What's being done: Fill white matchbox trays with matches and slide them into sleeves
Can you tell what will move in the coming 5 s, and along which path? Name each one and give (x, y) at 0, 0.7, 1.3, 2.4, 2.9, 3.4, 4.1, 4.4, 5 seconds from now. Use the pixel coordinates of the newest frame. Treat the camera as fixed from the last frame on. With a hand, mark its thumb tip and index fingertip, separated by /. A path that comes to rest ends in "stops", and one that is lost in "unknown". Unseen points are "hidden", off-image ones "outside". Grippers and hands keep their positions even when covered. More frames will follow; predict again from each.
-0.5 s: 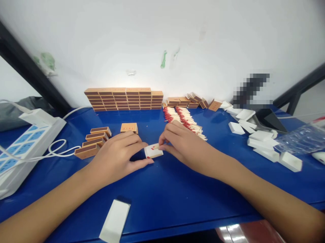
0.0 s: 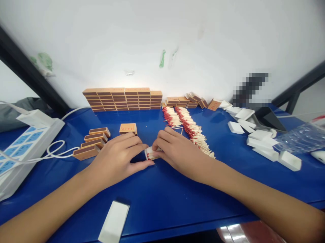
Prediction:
small bunch of red-tipped matches: hidden hidden (174, 132) (169, 135) (168, 135) (165, 137) (151, 153) stops
right hand: (154, 151)/(156, 153) (178, 128)/(175, 129) (175, 130)/(175, 133) (174, 131)/(174, 135) (170, 135)/(172, 134) (167, 135)/(168, 138) (178, 130)/(181, 133) (177, 134)/(186, 138) (179, 127)/(180, 129)

